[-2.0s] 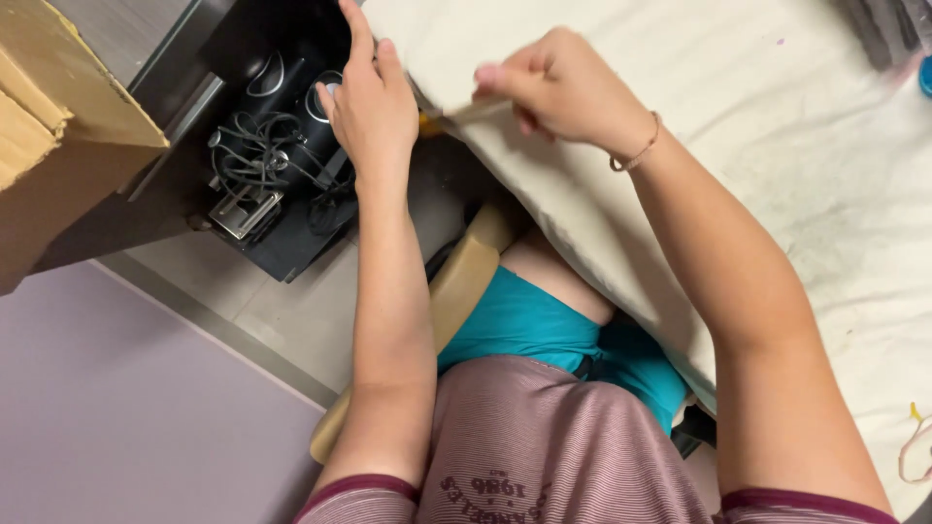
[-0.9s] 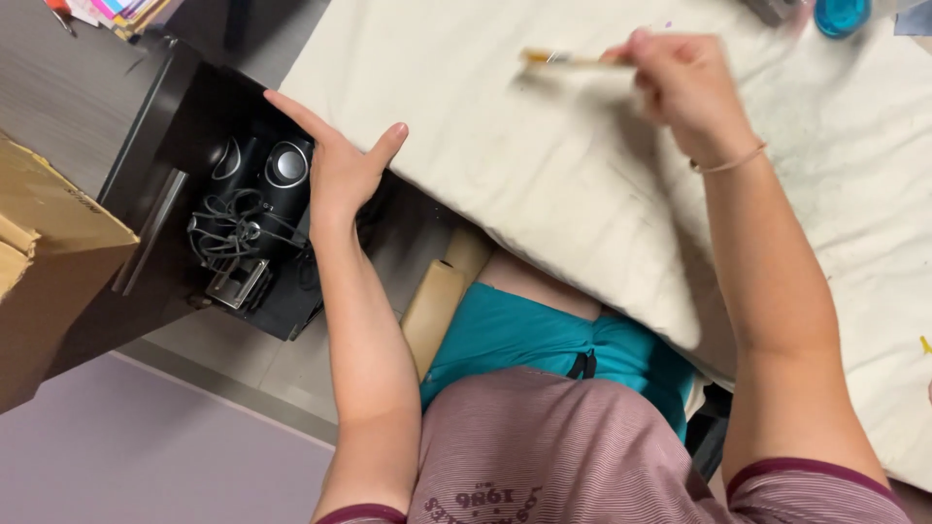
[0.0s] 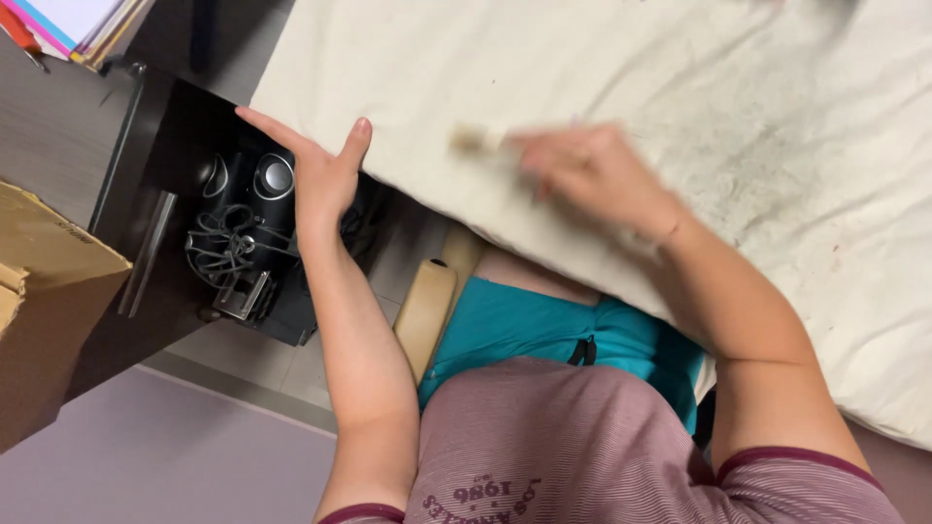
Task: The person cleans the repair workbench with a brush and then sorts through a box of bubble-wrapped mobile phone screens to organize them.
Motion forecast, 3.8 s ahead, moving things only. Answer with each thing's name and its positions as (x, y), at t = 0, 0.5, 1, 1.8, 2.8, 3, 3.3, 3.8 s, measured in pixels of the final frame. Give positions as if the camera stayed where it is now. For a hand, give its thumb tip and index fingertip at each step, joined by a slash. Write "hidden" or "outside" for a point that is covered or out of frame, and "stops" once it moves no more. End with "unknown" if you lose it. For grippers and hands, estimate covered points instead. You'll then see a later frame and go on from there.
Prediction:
flat wooden-handled brush: (510, 144) (541, 255) (555, 304) (926, 129) (758, 302) (930, 207) outside outside
left hand: (363, 117)/(237, 110) (357, 116)/(238, 123) (356, 110)/(265, 118) (359, 114)/(244, 122) (448, 108)/(387, 70) (446, 116)/(389, 70) (446, 123)/(389, 76) (440, 124)/(390, 77)
right hand: (541, 153)/(526, 145) (567, 233)/(537, 225) (570, 292)/(550, 286) (905, 142)/(889, 150) (788, 305)/(752, 289) outside/(916, 214) (931, 267)/(926, 246) outside

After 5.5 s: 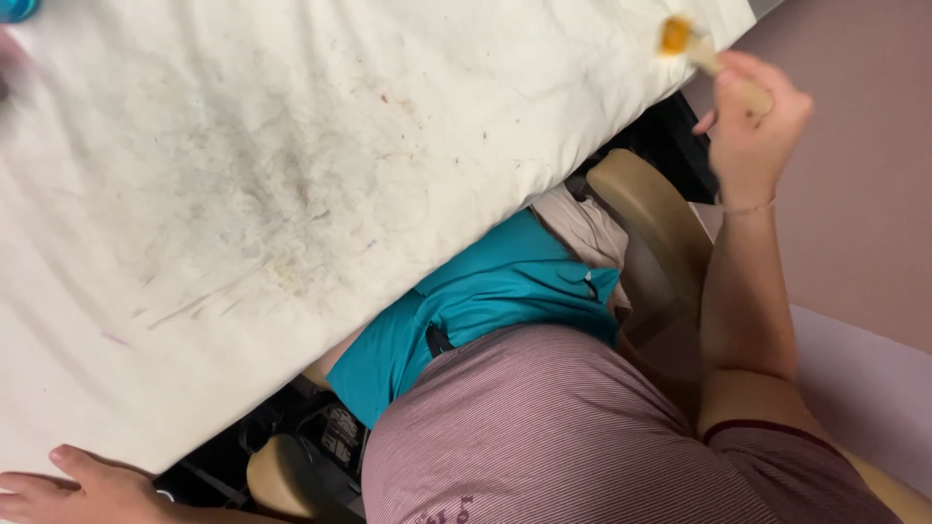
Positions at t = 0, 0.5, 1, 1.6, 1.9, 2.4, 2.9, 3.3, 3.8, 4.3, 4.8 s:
flat wooden-handled brush: (717, 67) (766, 33) outside outside outside (231, 153) (130, 74) (180, 192) (166, 365) (154, 375) (163, 439)
right hand: (722, 80)/(709, 65) (815, 12)/(792, 16) outside outside outside (248, 125)/(222, 126) (141, 25)/(134, 44) (163, 136)/(157, 161) (162, 358)/(136, 346) (134, 363)/(144, 363) (151, 436)/(155, 438)

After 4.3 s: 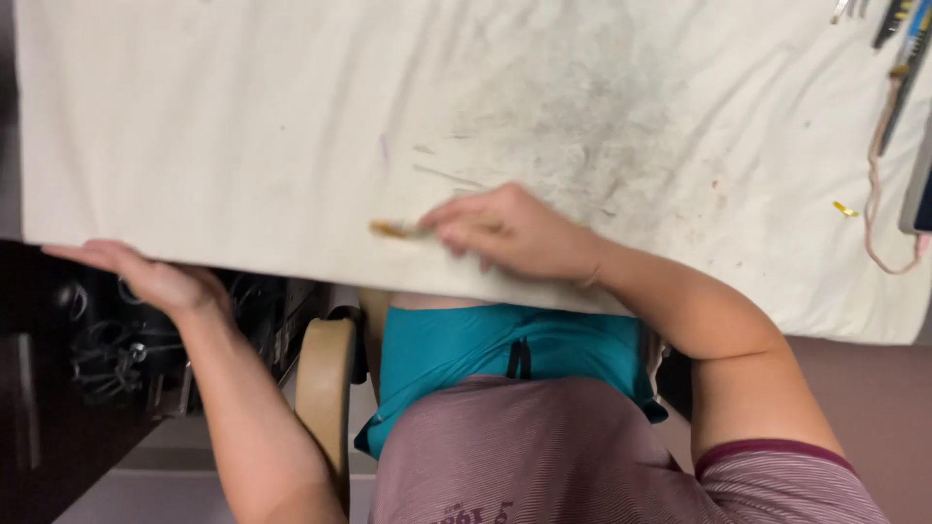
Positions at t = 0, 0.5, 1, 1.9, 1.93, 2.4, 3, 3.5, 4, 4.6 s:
flat wooden-handled brush: (437, 227) (396, 281) (350, 223) (254, 106) (276, 80) (598, 119) hidden hidden hidden hidden
left hand: (95, 244)/(55, 247) (109, 225)/(54, 249) (100, 225)/(45, 247) (67, 233)/(64, 237) (65, 234)/(63, 238) (138, 110)/(46, 84) outside outside outside outside
right hand: (450, 210)/(427, 209) (404, 273)/(377, 271) (532, 21)/(515, 14) (276, 129)/(254, 110) (280, 83)/(258, 56) (569, 177)/(586, 122) outside outside outside outside

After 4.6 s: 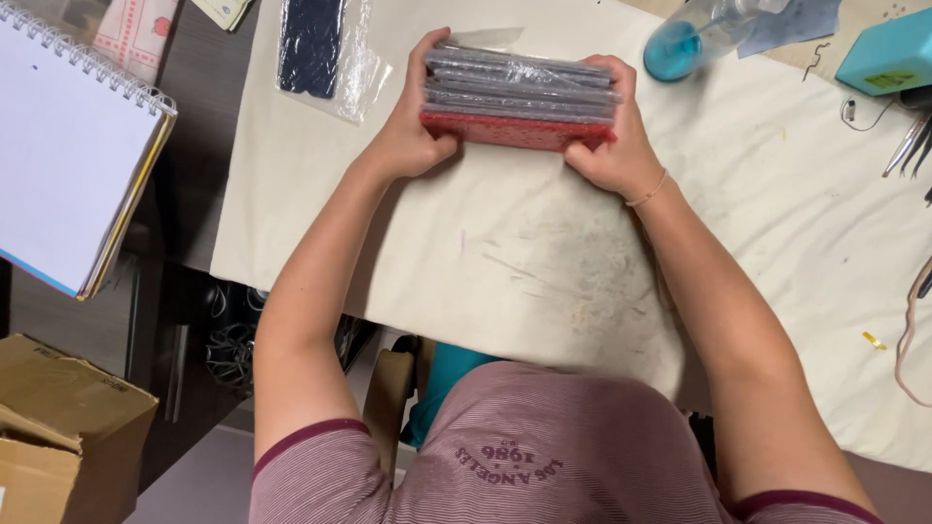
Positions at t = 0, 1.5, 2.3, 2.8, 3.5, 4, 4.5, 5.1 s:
flat wooden-handled brush: hidden (650, 256) (810, 265) (696, 262) (795, 161) (597, 210) (441, 379) (470, 181)
stack of wrapped screens with red bubble pouch: (518, 99) outside outside outside (544, 53) stops
clear spray bottle of blue liquid: (699, 32) (674, 39) (759, 48) (759, 48) hidden hidden hidden hidden
left hand: (453, 133)/(445, 33) (697, 66)/outside (710, 54)/outside (582, 60)/outside (523, 139)/(475, 33) (262, 272)/(236, 249) (249, 284)/(208, 270) (221, 278)/(222, 278)
right hand: (576, 137)/(589, 67) (642, 291)/(667, 281) (814, 289)/(823, 294) (703, 280)/(687, 273) (767, 194)/(763, 168) (595, 247)/(580, 227) (456, 352)/(439, 347) (476, 202)/(465, 189)

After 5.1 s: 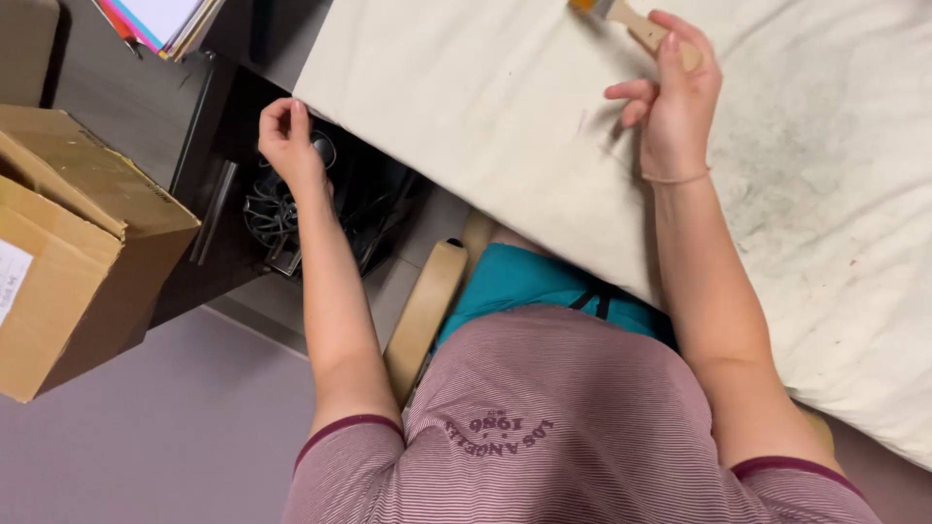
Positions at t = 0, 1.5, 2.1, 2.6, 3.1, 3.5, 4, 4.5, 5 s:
flat wooden-handled brush: (638, 25) (861, 87) (798, 277) outside outside outside outside hidden hidden
left hand: (295, 103)/(295, 106) (331, 115)/(340, 73) (588, 92)/(597, 66) (664, 102)/(664, 76) (687, 109)/(688, 85) (691, 119)/(692, 95) (720, 117)/(718, 98) (502, 118)/(503, 89) (19, 264)/(30, 227)
right hand: (640, 50)/(622, 41) (820, 105)/(821, 71) (825, 267)/(799, 252) outside outside/(918, 344) outside outside outside (837, 148)/(890, 124)

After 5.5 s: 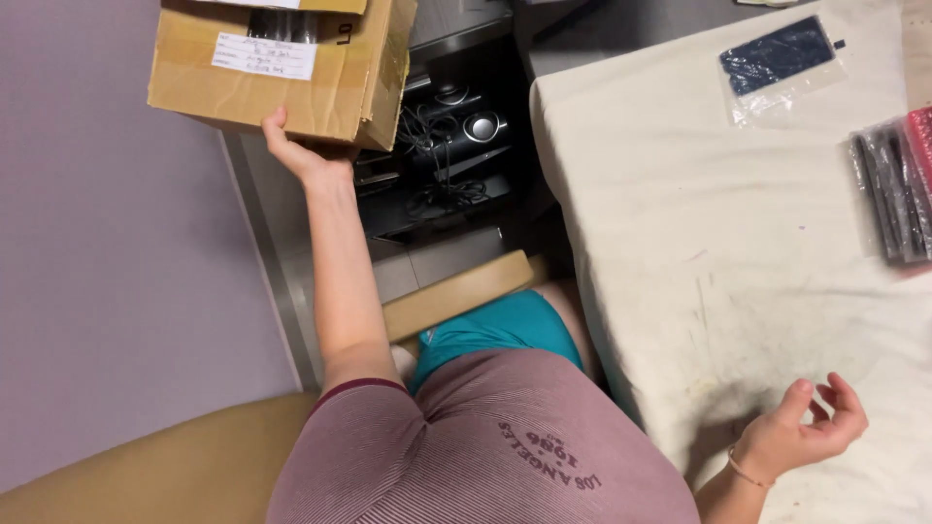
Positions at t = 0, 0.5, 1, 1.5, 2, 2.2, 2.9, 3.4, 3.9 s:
cardboard box of wrapped screens: (280, 65) (470, 112) (839, 403) (827, 415) (854, 428) (857, 425) (800, 421) (795, 430) (766, 419)
left hand: (285, 110)/(302, 95) (403, 212)/(410, 168) (750, 390)/(753, 351) (854, 457)/(893, 429) (746, 392)/(792, 342) (764, 402)/(815, 328) (833, 291)/(867, 271) (802, 280)/(801, 291) (771, 423)/(781, 380)
right hand: (806, 389)/(837, 380) (678, 331)/(751, 293) outside outside (827, 479)/(847, 491) (833, 480)/(849, 483) outside outside outside

